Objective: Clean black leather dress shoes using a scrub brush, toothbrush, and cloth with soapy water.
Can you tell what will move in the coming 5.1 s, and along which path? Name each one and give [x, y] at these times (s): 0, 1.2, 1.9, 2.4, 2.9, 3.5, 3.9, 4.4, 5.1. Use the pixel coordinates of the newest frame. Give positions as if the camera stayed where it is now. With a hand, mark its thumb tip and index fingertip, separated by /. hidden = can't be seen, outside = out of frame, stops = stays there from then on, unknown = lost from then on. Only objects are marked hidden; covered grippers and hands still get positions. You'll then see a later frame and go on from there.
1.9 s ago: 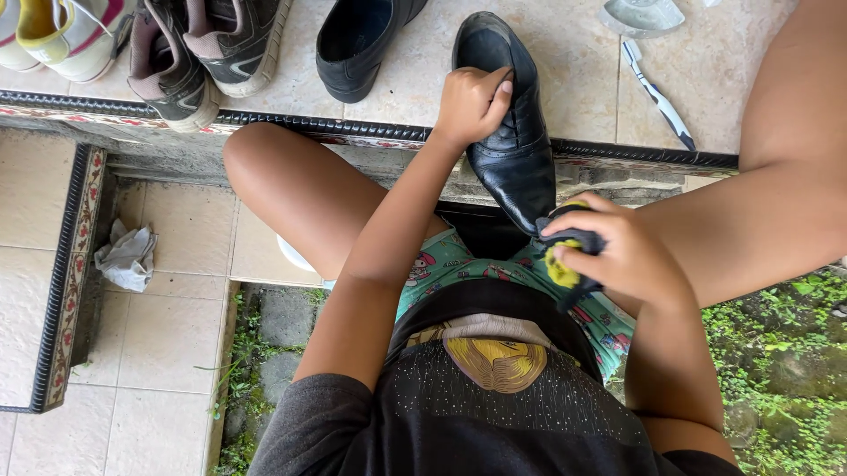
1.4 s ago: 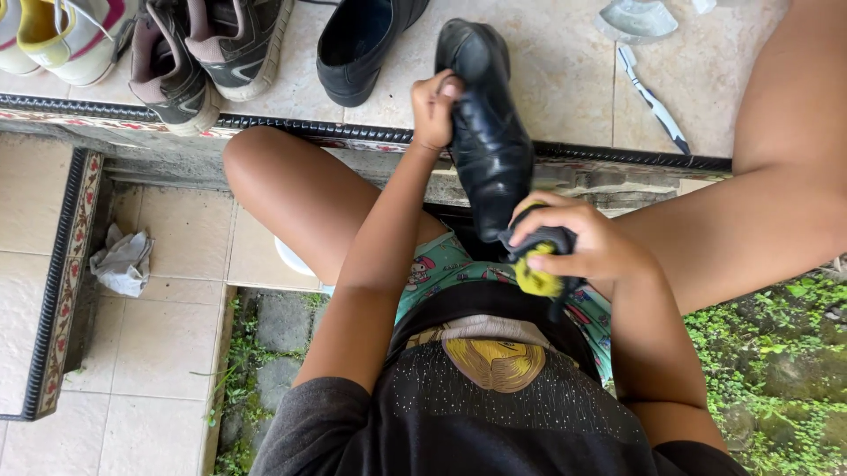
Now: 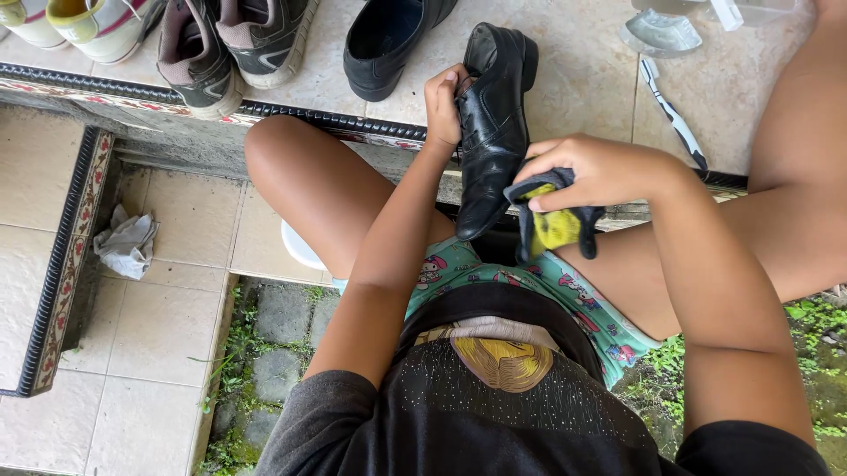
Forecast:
black leather dress shoe: [494, 126] [574, 77] [537, 74] [544, 76] [557, 70] [562, 67] [566, 69] [573, 67] [585, 66]
yellow and grey cloth: [552, 217] outside stops
left hand: [453, 75]/[465, 95] [498, 45]/[540, 78] [480, 28]/[486, 14] [506, 97]/[500, 82] [544, 58]/[544, 42] [558, 41]/[539, 61] [561, 48]/[558, 35] [550, 51]/[552, 44] [555, 48]/[557, 55]
right hand: [539, 207]/[521, 192] [648, 85]/[659, 85] [605, 95]/[596, 72] [564, 92]/[593, 24] [570, 89]/[580, 39] [567, 89]/[577, 56] [567, 89]/[578, 58] [580, 70]/[581, 70] [567, 76]/[571, 63]

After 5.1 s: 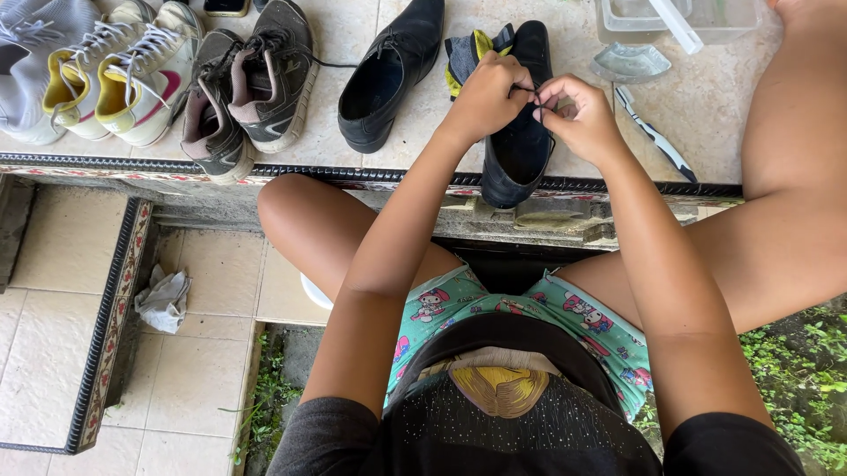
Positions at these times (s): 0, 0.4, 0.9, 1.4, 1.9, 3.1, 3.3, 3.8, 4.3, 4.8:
white and black toothbrush: [655, 135] [655, 135] [655, 135] [655, 135] hidden [638, 109] [605, 102] [588, 68] [576, 83] [579, 77]
left hand: [522, 93]/[525, 99] [508, 74]/[518, 71] outside outside [586, 86]/[592, 60] [496, 17]/[498, 25] [531, 32]/[531, 40] [543, 33]/[542, 38] [540, 41]/[542, 41] [541, 25]/[532, 37]
right hand: [539, 115]/[539, 105] [603, 62]/[612, 45] [687, 50]/[695, 40] [681, 53]/[690, 47] [598, 51]/[592, 43] [644, 128]/[640, 126] [616, 108]/[607, 100] [616, 71]/[603, 61] [613, 85]/[597, 72] [618, 86]/[606, 73]

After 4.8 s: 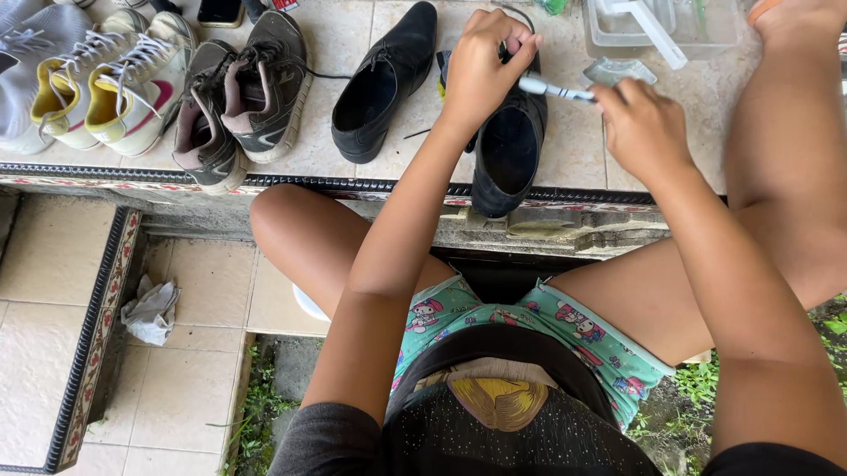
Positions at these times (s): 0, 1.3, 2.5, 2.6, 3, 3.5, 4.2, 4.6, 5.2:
white and black toothbrush: [573, 94] [586, 87] [602, 43] [608, 39] [608, 37] [604, 46] [565, 114] [570, 107] [575, 97]
left hand: [535, 42]/[526, 53] [544, 46]/[540, 42] outside outside unknown
right hand: [609, 100]/[597, 87] [610, 89]/[595, 77] [640, 53]/[624, 38] [644, 50]/[625, 34] [651, 43]/[628, 30] [634, 54]/[610, 41] [583, 120]/[571, 116] [589, 117]/[575, 104] [595, 109]/[583, 93]

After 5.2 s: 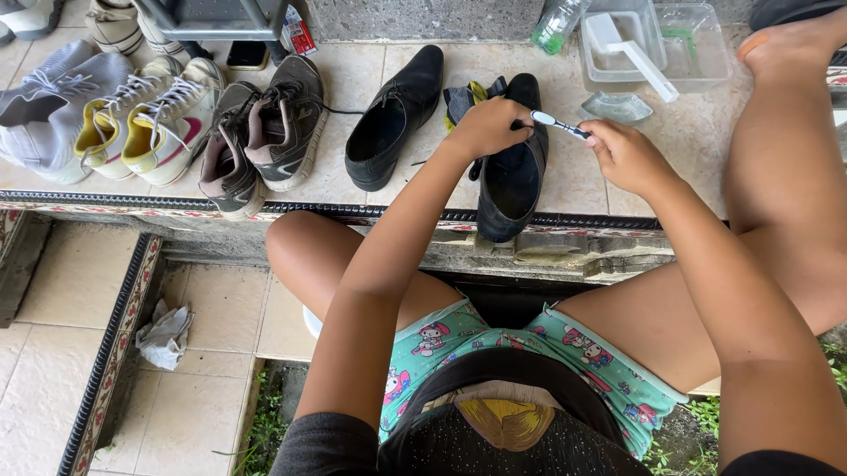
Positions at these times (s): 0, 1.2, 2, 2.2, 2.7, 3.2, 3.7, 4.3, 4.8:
yellow and grey cloth: [470, 103] [470, 103] [470, 103] [470, 103] [470, 103] [470, 103] [473, 124] [431, 70] [543, 73]
white and black toothbrush: [573, 131] [560, 122] [556, 138] [552, 144] [577, 159] hidden hidden [582, 171] [582, 171]
left hand: [524, 134]/[525, 132] [532, 72]/[535, 75] [537, 73]/[540, 74] [532, 74]/[537, 72] [453, 74]/[457, 71] [447, 70]/[446, 44] [463, 136]/[458, 106] [422, 60]/[412, 35] [512, 100]/[533, 27]
right hand: [593, 142]/[582, 127] [586, 131]/[575, 119] [585, 148]/[562, 134] [585, 152]/[560, 137] [593, 174]/[588, 157] [520, 141]/[522, 138] [559, 116]/[555, 118] [528, 137]/[523, 127] [570, 88]/[527, 44]

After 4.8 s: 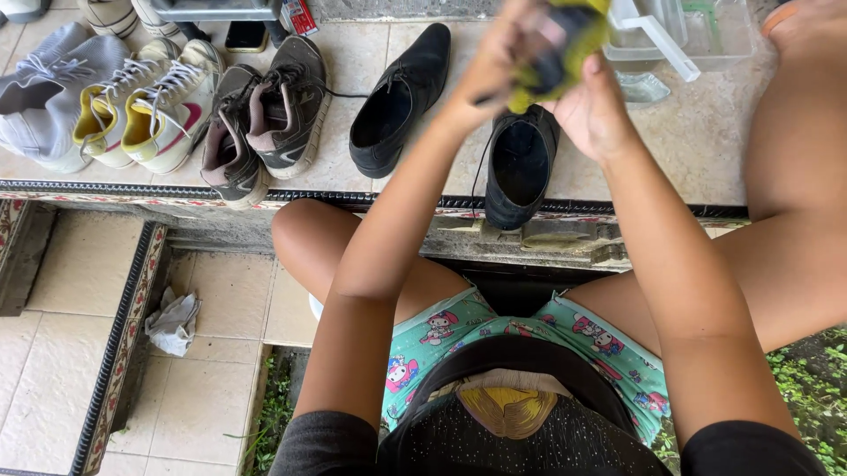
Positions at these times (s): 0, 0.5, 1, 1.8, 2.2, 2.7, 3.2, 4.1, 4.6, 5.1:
yellow and grey cloth: [556, 46] [617, 115] [546, 146] [545, 132] [570, 100] [630, 71] outside [475, 130] [465, 147] [452, 111]
left hand: [521, 76]/outside [546, 114]/[533, 118] [588, 77]/[598, 70] [528, 79]/[526, 63] [543, 97]/[539, 86] [552, 97]/[545, 85] [617, 11]/outside [475, 85]/[498, 110] [489, 136]/[477, 130] [439, 75]/[455, 85]
right hand: [586, 62]/[539, 14] [687, 103]/[642, 89] [545, 126]/[553, 85] [559, 106]/[568, 83] [601, 78]/[610, 56] [662, 59]/[676, 22] outside [521, 116]/[521, 110] [523, 127]/[515, 118] [523, 135]/[507, 119]

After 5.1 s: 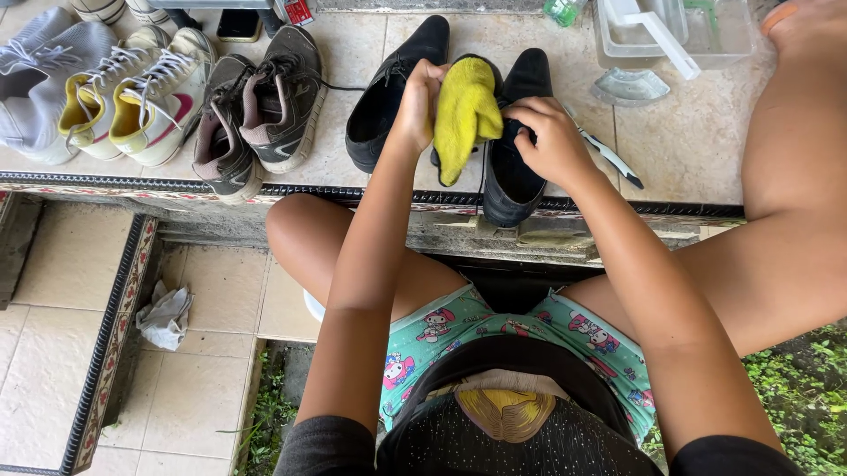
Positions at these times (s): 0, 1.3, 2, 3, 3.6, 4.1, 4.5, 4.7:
yellow and grey cloth: [464, 114] [441, 154] [463, 102] [485, 137] [474, 140] [454, 141] [435, 135] [433, 138]
left hand: [438, 69]/[454, 79] [448, 150]/[461, 135] [452, 78]/[464, 51] [507, 115]/[502, 115] [482, 116]/[474, 117] [427, 129]/[424, 129] [395, 112]/[395, 114] [392, 112]/[391, 114]
right hand: [523, 132]/[507, 115] [534, 132]/[533, 111] [519, 121]/[516, 118] [533, 113]/[531, 101] [544, 133]/[536, 103] [551, 121]/[544, 101] stops

